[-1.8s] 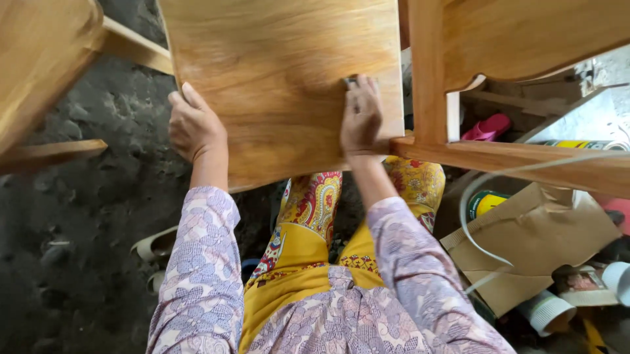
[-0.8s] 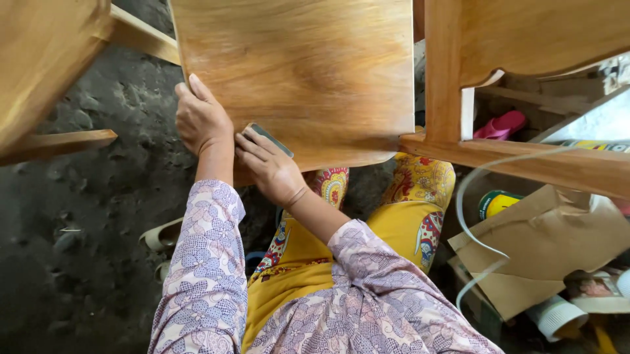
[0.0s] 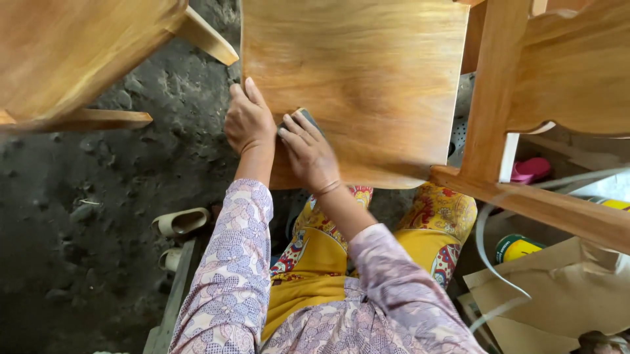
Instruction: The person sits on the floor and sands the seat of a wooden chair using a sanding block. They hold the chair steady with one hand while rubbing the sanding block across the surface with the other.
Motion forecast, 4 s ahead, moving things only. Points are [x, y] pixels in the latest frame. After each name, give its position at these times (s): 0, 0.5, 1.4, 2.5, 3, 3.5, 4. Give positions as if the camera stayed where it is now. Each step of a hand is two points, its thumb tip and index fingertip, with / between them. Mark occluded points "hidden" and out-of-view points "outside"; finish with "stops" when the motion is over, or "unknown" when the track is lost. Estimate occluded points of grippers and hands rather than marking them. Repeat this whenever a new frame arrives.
small dark gray sanding block: [306, 124] [422, 74] outside [365, 109] [290, 143] [317, 159] [329, 162]
left hand: [251, 81]/[246, 94] [252, 81]/[247, 94] [249, 81]/[246, 96] [245, 86]/[243, 101] [244, 92]/[241, 105] [261, 85]/[236, 78] [312, 182]/[307, 160]
right hand: [287, 136]/[281, 125] [414, 77]/[417, 72] outside [360, 119]/[354, 110] [296, 171]/[277, 152] [320, 176]/[309, 164] [340, 162]/[342, 151]

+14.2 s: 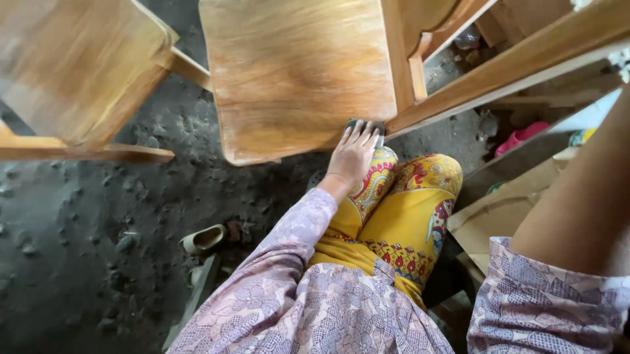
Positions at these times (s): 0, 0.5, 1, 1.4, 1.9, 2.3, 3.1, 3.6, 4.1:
small dark gray sanding block: [365, 130] [243, 138] [325, 133] [227, 147] [368, 105] [220, 113] [338, 82] [257, 146] [320, 151]
left hand: [369, 148]/[376, 132] [257, 148]/[246, 132] [335, 146]/[340, 137] [240, 155]/[238, 143] [377, 134]/[381, 114] [235, 117]/[235, 111] [344, 100]/[350, 87] [269, 159]/[267, 143] [329, 168]/[337, 157]

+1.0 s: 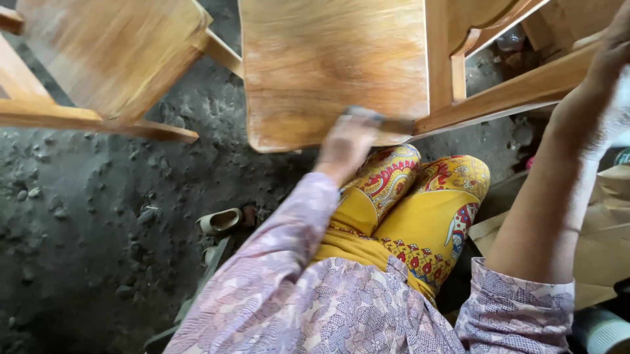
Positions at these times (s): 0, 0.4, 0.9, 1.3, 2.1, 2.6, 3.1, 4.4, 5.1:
small dark gray sanding block: [362, 118] [262, 124] [409, 94] [258, 90] [381, 67] [291, 126] [355, 136] [256, 127] [392, 73]
left hand: [371, 132]/[377, 124] [274, 134]/[272, 122] [415, 125]/[422, 105] [273, 95]/[273, 89] [385, 86]/[393, 73] [301, 141]/[301, 125] [362, 155]/[371, 144] [265, 142]/[263, 127] [393, 95]/[406, 74]

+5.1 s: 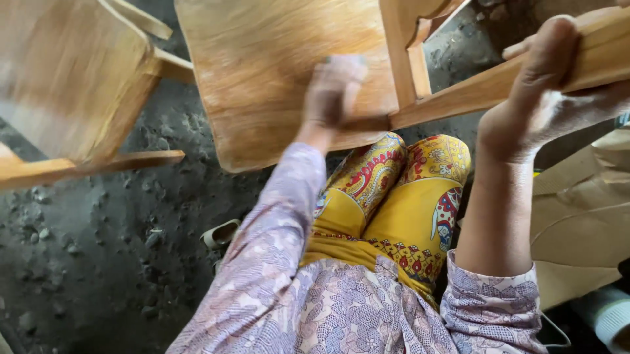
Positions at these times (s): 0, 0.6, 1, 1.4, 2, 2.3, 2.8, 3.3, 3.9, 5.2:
small dark gray sanding block: [346, 66] [289, 61] [372, 39] [224, 100] [214, 139] [216, 138] [225, 145] [228, 141] [292, 136] [263, 142]
left hand: [352, 88]/[362, 64] [296, 69]/[300, 66] [389, 67]/[396, 47] [239, 108]/[237, 94] [227, 147]/[214, 134] [230, 147]/[216, 134] [236, 146]/[223, 135] [240, 146]/[227, 134] [284, 137]/[286, 120] [224, 113]/[226, 126]
right hand: [567, 15]/[537, 65] [548, 26]/[537, 70] [552, 43]/[535, 66] [539, 38]/[519, 74] [446, 59]/[531, 70] [451, 60]/[539, 69] [448, 63]/[542, 48] [444, 56]/[526, 33] [313, 151]/[334, 130] [267, 161]/[250, 145]

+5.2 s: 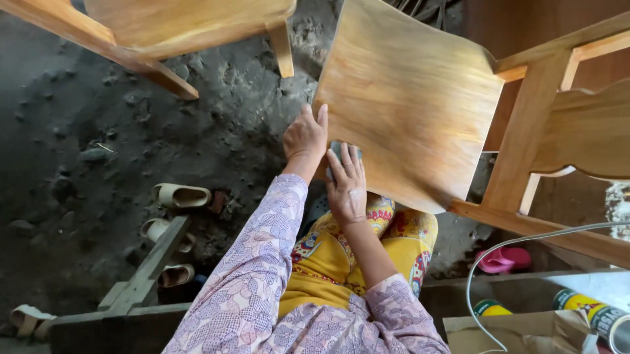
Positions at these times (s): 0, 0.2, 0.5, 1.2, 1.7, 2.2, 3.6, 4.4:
small dark gray sanding block: [344, 157] [391, 166] [436, 158] [459, 136] [374, 110] [426, 101] [465, 95] [421, 40]
right hand: [332, 174]/[333, 152] [390, 177]/[385, 155] [417, 163]/[425, 146] [448, 139]/[459, 124] [376, 132]/[373, 102] [413, 107]/[424, 92] [456, 98]/[457, 84] [417, 51]/[412, 39]

